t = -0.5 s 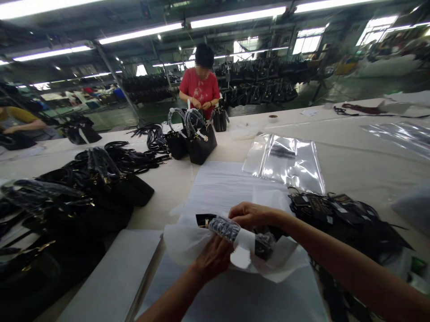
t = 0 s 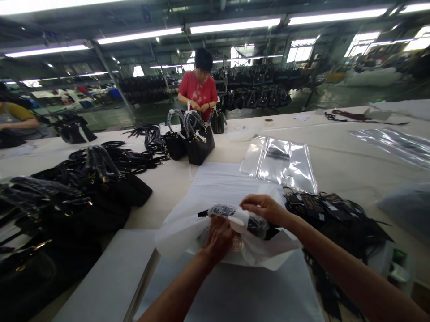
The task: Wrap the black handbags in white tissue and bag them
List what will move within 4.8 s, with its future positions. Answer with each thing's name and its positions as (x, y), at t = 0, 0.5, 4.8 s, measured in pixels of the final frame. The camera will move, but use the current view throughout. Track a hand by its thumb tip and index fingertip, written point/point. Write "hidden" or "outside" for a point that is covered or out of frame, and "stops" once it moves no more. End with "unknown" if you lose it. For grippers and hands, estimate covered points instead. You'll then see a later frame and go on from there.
left hand: (232, 228)/(238, 225) (236, 226)/(236, 230) (225, 249)/(233, 238)
right hand: (245, 208)/(243, 211) (271, 294)/(265, 250) unknown

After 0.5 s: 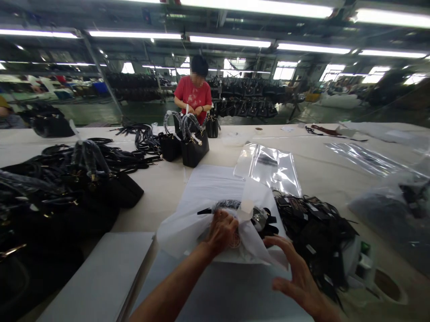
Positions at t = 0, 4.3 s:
left hand: (235, 223)/(235, 227) (225, 245)/(232, 235)

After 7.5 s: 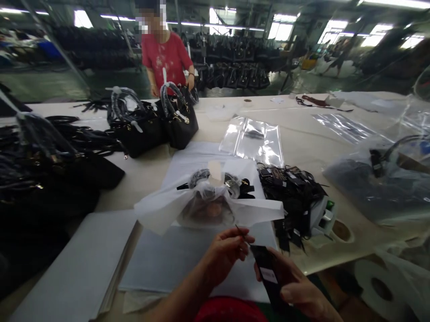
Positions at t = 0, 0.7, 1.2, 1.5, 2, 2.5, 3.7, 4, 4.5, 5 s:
black hang tag with cord: (270, 279) (239, 283) (241, 282) (232, 265) (230, 259) (225, 267) (228, 271) (229, 269) (226, 268) (210, 262)
left hand: (243, 241)/(247, 232) (214, 253)/(211, 239) (205, 245)/(202, 235) (205, 243)/(202, 235) (207, 245)/(204, 235) (205, 240)/(200, 233) (191, 238)/(186, 232) (193, 242)/(190, 233) (193, 240)/(190, 236) (196, 246)/(194, 239)
right hand: (288, 299)/(255, 253) (252, 297)/(225, 258) (247, 294)/(227, 256) (238, 284)/(227, 248) (233, 277)/(227, 244) (230, 283)/(220, 265) (238, 287)/(224, 248) (236, 279)/(224, 246) (232, 280)/(222, 246) (203, 258)/(196, 251)

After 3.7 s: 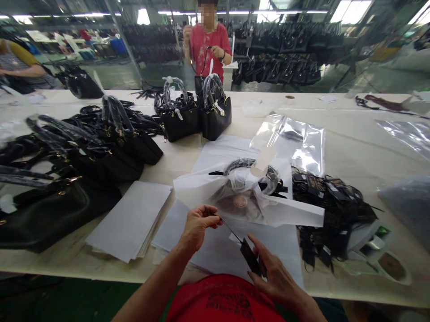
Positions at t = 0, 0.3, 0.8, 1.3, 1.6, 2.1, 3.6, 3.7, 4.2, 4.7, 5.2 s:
black hang tag with cord: (251, 258) (251, 256) (248, 255) (235, 243) (233, 251) (229, 244) (230, 206) (229, 206) (225, 204) (227, 206) (231, 208)
left hand: (222, 218)/(216, 212) (223, 222)/(220, 214) (222, 220)/(218, 217) (225, 225)/(222, 220) (223, 227)/(220, 222) (225, 233)/(224, 235) (220, 174)/(228, 176) (220, 174)/(228, 175) (222, 177)/(229, 181) (218, 174)/(221, 176) (217, 178)/(219, 180)
right hand: (256, 276)/(247, 237) (254, 269)/(247, 235) (251, 268)/(244, 235) (229, 238)/(222, 231) (226, 233)/(226, 238) (225, 230)/(225, 233) (230, 179)/(229, 182) (230, 179)/(229, 184) (227, 179)/(228, 188) (229, 181)/(229, 184) (227, 187)/(226, 190)

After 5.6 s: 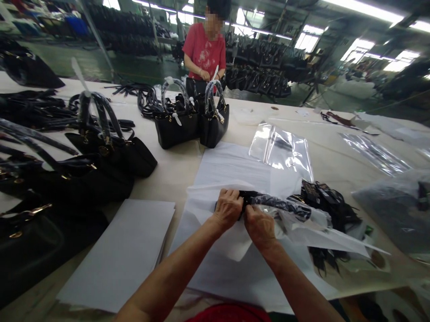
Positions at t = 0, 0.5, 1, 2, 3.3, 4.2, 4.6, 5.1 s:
white tissue sheet: (274, 228) (276, 224) (277, 224) (278, 224) (280, 220) (280, 223) (279, 219) (278, 217)
black hang tag with cord: hidden hidden hidden hidden (257, 235) (256, 213) (255, 210) (256, 206)
left hand: (241, 201)/(240, 205) (241, 203)/(241, 207) (239, 203)/(245, 203) (238, 205)/(244, 206) (248, 201)/(241, 206) (244, 220)/(239, 220) (244, 216)/(236, 218) (243, 214)/(241, 217)
right hand: (248, 210)/(246, 214) (246, 202)/(247, 206) (248, 203)/(247, 205) (247, 202)/(247, 206) (251, 224)/(250, 216) (252, 211)/(253, 207) (247, 217)/(245, 216) (248, 210)/(247, 212)

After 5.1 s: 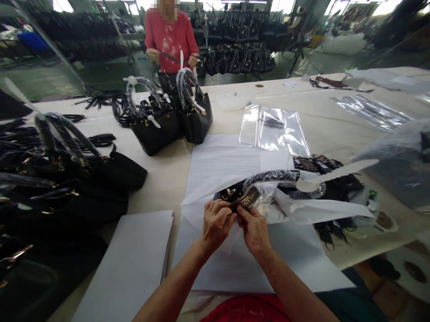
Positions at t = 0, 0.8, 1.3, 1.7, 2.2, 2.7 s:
left hand: (234, 212)/(233, 215) (242, 227)/(242, 213) (230, 207)/(233, 206) (231, 208)/(234, 209) (232, 206)/(234, 209) (230, 202)/(232, 204)
right hand: (238, 207)/(239, 208) (240, 204)/(236, 210) (243, 204)/(237, 216) (243, 203)/(237, 214) (241, 207)/(236, 213) (232, 215)/(240, 208)

